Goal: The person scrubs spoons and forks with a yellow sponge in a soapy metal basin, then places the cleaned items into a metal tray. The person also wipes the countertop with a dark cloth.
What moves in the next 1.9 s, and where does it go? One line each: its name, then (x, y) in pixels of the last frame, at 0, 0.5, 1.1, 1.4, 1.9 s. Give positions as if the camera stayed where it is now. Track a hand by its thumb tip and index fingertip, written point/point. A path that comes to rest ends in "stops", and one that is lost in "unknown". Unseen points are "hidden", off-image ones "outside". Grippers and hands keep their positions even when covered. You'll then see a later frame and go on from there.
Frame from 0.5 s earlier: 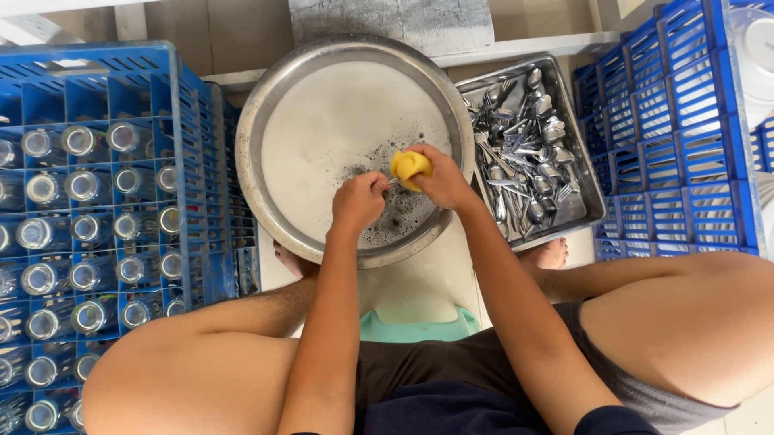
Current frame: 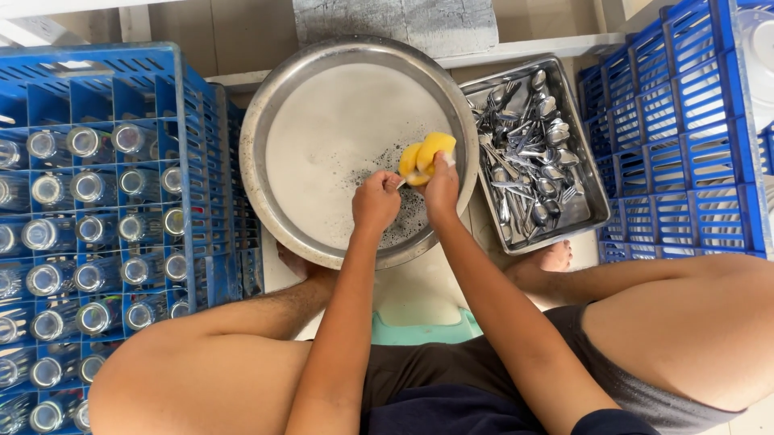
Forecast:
yellow sponge: (427, 156) (412, 161) (403, 179) (392, 199) (403, 179)
metal spoon: (408, 179) (411, 155) (392, 157) (375, 152) (378, 153)
left hand: (390, 178)/(400, 182) (392, 175)/(400, 174) (392, 161)/(397, 165) (377, 154)/(393, 157) (380, 155)/(391, 160)
right hand: (440, 153)/(439, 155) (406, 151)/(412, 150) (396, 182)/(392, 177) (386, 199)/(381, 196) (393, 170)/(410, 155)

